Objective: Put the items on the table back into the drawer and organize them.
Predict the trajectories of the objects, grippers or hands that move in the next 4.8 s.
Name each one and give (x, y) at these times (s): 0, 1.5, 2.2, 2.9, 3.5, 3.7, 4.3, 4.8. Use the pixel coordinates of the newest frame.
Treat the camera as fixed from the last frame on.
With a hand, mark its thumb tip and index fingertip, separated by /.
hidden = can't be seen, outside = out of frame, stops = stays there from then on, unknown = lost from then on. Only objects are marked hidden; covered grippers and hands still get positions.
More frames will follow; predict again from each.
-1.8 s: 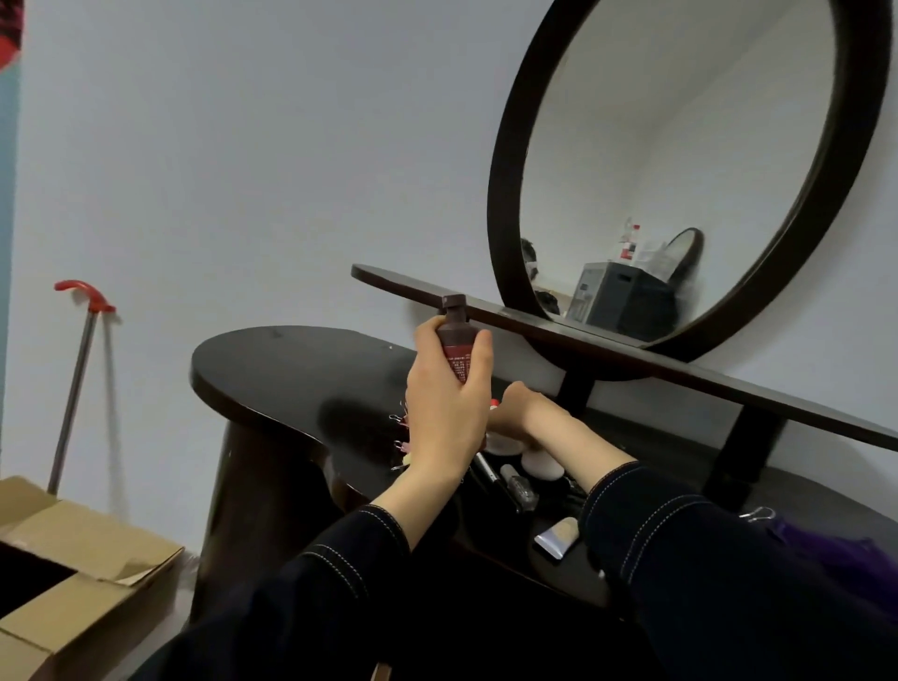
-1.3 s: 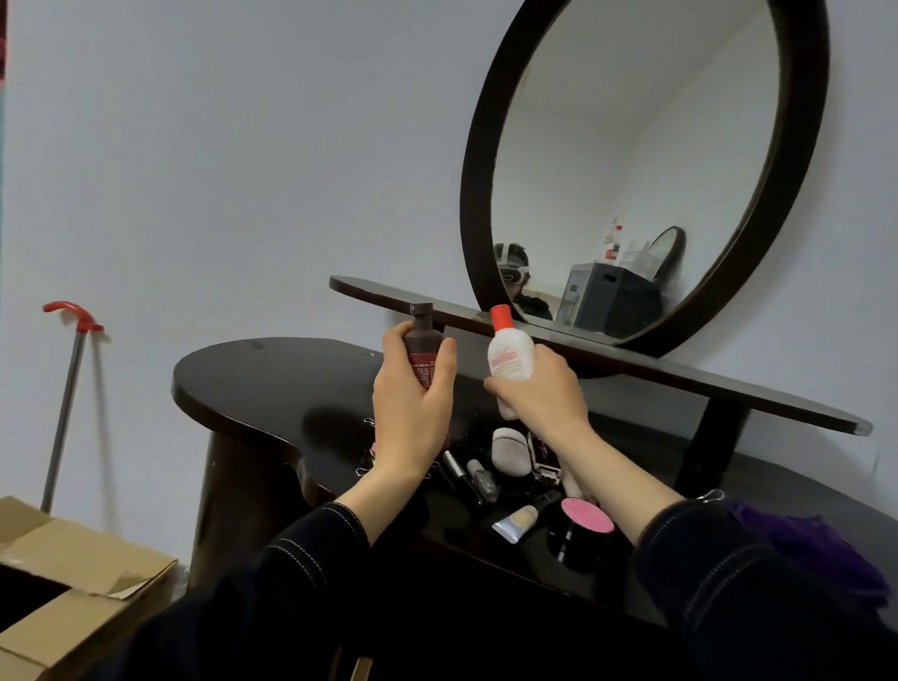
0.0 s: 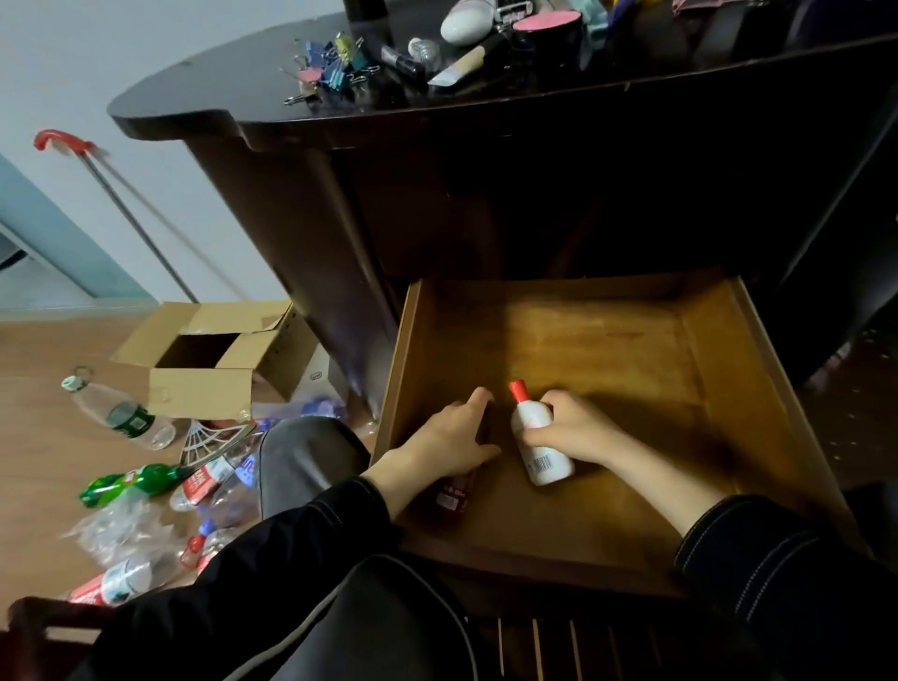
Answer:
dark brown bottle with red label: (460, 475) (423, 499) stops
white bottle with red cap: (539, 438) (469, 494) stops
white rounded bottle with silver band: (469, 20) (469, 20) (469, 20) (469, 20) outside outside outside outside
light blue sealing clip: (592, 14) (592, 14) (592, 14) (592, 14) (592, 14) (592, 14) (592, 14) outside
left hand: (497, 450)/(489, 401) (434, 419)/(446, 419) (437, 415)/(448, 412) (391, 84)/(406, 57) outside/(452, 5) outside outside outside
right hand: (519, 438)/(539, 427) (479, 507)/(488, 466) (479, 453)/(489, 411) outside/(559, 18) outside/(573, 1) outside outside outside

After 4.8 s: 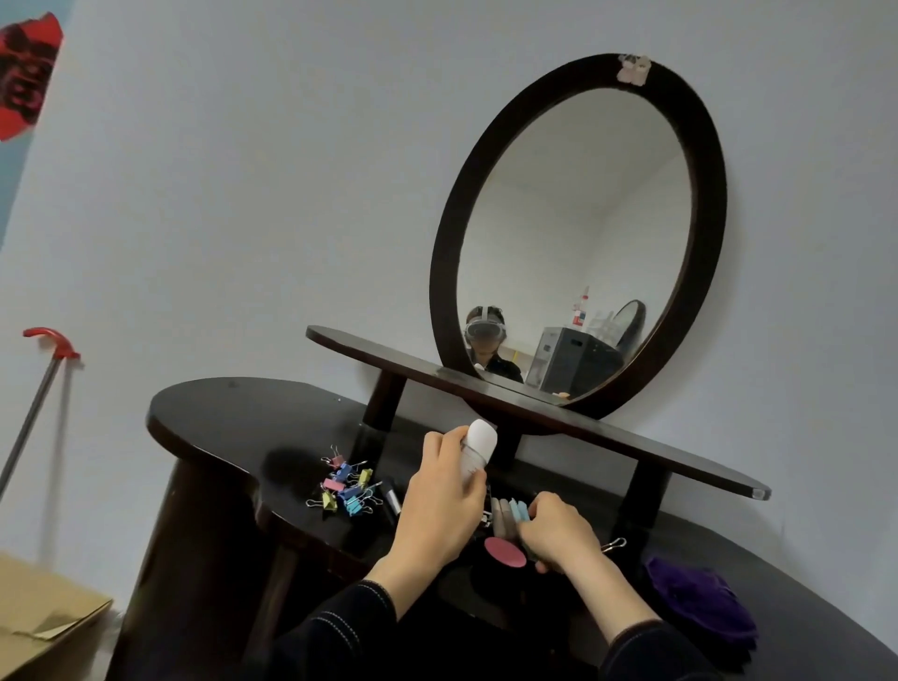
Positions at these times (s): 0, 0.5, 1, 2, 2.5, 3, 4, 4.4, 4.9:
white rounded bottle with silver band: (474, 452) (476, 453) (463, 475) outside outside outside outside outside outside
light blue sealing clip: (515, 511) (531, 488) (589, 547) outside outside outside outside outside outside
light blue sealing clip: (523, 511) (542, 488) (606, 549) outside outside outside outside outside outside
left hand: (480, 467)/(471, 428) (480, 466)/(473, 428) (466, 476)/(456, 447) outside outside outside outside outside outside
right hand: (532, 522)/(529, 517) (540, 508)/(559, 516) (602, 572)/(572, 527) outside outside outside outside outside outside

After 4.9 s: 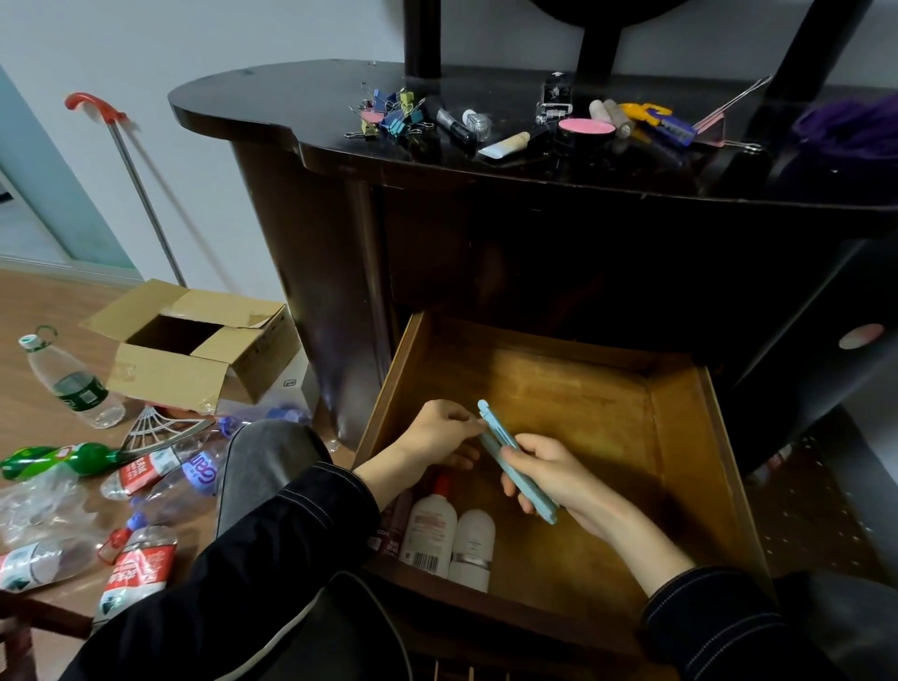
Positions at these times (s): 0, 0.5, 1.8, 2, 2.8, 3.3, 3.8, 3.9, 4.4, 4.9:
light blue sealing clip: (505, 462) (502, 477) (572, 531) (571, 534) (604, 540) (654, 561) (661, 575) (662, 581) stops
light blue sealing clip: (516, 461) (519, 469) (674, 594) (677, 597) (677, 587) stops
left hand: (486, 420)/(480, 428) (478, 410)/(484, 416) (574, 457)/(581, 470) (573, 459)/(580, 471) (591, 466)/(582, 472) (571, 495)/(567, 486) (568, 493)/(566, 488) (568, 493)/(566, 488) (568, 493)/(565, 488) (546, 520)/(556, 480)
right hand: (499, 446)/(492, 453) (503, 449)/(495, 466) (678, 521)/(654, 512) (681, 527)/(655, 510) (579, 503)/(586, 466) (638, 504)/(644, 496) (649, 518)/(650, 510) (647, 529)/(649, 511) (652, 535)/(653, 517) (619, 502)/(631, 486)

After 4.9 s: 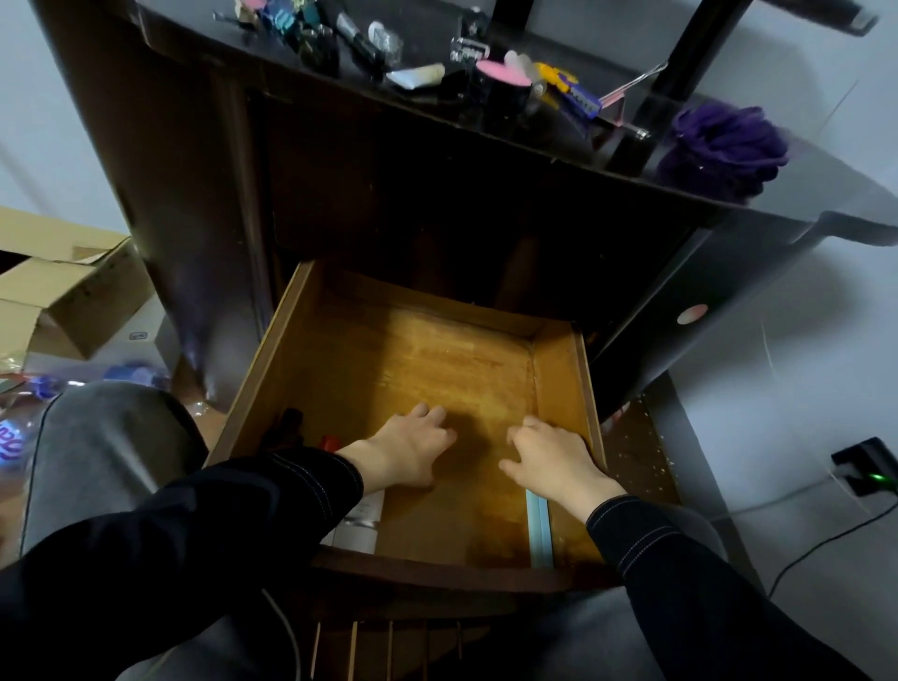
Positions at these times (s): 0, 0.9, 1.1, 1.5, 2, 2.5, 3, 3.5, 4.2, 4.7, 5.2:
black and silver stapler: (470, 38) (470, 38) (470, 38) (476, 33) (461, 26) outside outside outside (479, 379) (455, 403) (461, 412)
blue scissors with orange handles: (570, 88) (570, 88) (570, 88) (570, 88) (578, 78) (588, 62) outside outside (540, 429) (512, 467) (524, 452)
left hand: (435, 478)/(446, 440) (485, 28)/(489, 31) (491, 16)/(482, 8) (484, 60)/(455, 25) (462, 25)/(456, 23) outside outside outside/(620, 4) (507, 397)/(493, 392) (465, 425)/(458, 412) (468, 437)/(461, 422)
right hand: (501, 456)/(512, 442) (571, 125)/(575, 132) (595, 99)/(588, 117) (628, 91)/(612, 100) (573, 80)/(590, 75) (596, 66)/(604, 68) (674, 57)/(658, 40) outside/(626, 49) (515, 402)/(515, 384) (506, 434)/(502, 429) (517, 420)/(516, 412)

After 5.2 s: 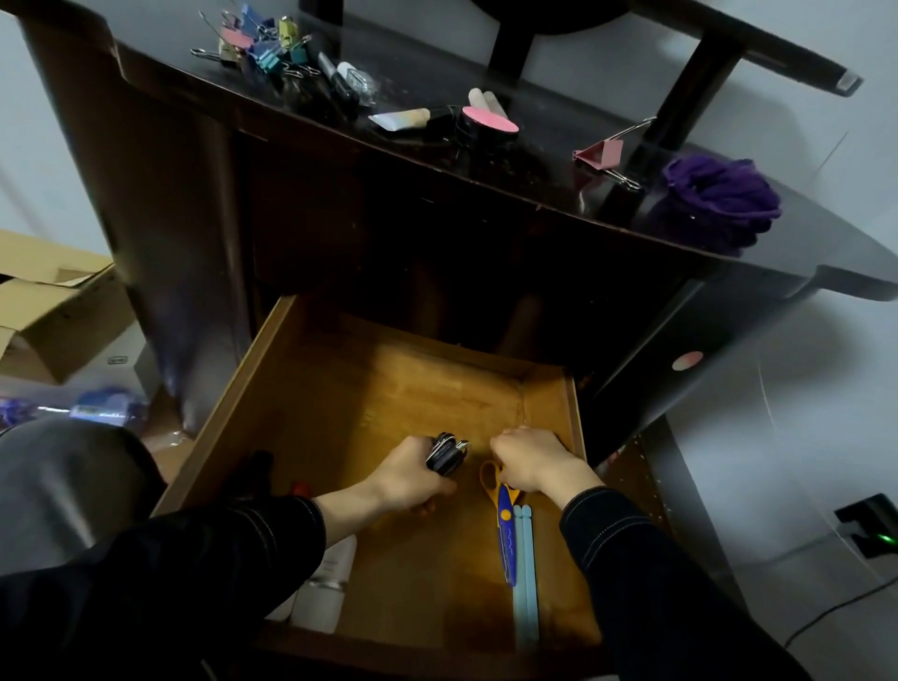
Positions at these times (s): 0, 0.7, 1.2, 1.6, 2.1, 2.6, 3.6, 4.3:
black and silver stapler: (443, 458) (440, 460) (461, 481) (468, 495) (479, 554) (481, 580) (489, 600) (489, 600)
blue scissors with orange handles: (505, 515) (508, 523) (537, 580) stops
left hand: (450, 486)/(442, 469) (455, 484)/(443, 469) (467, 504)/(465, 457) (473, 493)/(468, 462) (457, 529)/(458, 503) (459, 554)/(461, 526) (467, 571)/(473, 548) (468, 578)/(472, 553)
right hand: (504, 467)/(504, 457) (501, 481)/(508, 464) (486, 447)/(483, 439) (471, 469)/(475, 438) (475, 520)/(472, 499) (482, 537)/(473, 522) (488, 548)/(485, 546) (494, 545)/(477, 545)

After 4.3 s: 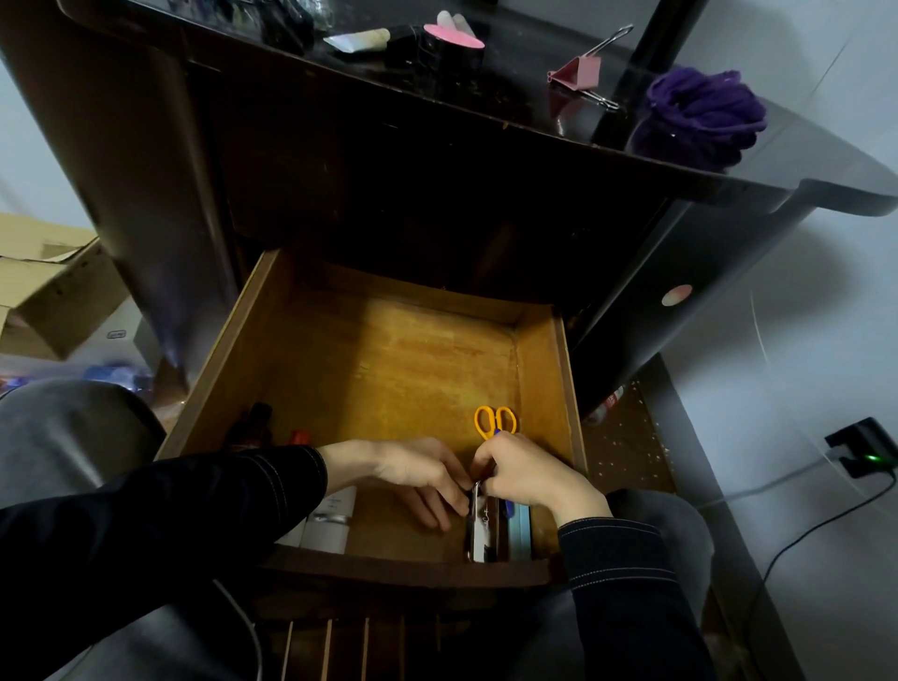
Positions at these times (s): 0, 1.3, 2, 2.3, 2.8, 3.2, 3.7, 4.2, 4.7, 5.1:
pair of slim pale lip gloss tubes: (453, 21) (453, 21) (453, 21) (453, 21) (467, 14) (463, 9) outside outside outside (455, 328)
black and silver makeup brush: outside outside outside outside outside outside outside outside (395, 77) (420, 312)
small cream cosmetic tube: (358, 41) (358, 41) hidden hidden hidden hidden hidden hidden (315, 211) hidden
left hand: (464, 506)/(469, 487) (433, 284)/(443, 273) (480, 62)/(472, 30) (458, 56)/(454, 23) (400, 27)/(426, 5) outside outside outside (377, 93)/(407, 43) (456, 313)/(446, 334)
right hand: (490, 479)/(473, 480) (571, 173)/(555, 148) (529, 74)/(522, 86) (511, 56)/(513, 49) outside/(464, 1) (474, 27)/(482, 28) (508, 7)/(500, 29) (515, 2)/(506, 27) (511, 31)/(495, 63) (438, 346)/(427, 314)

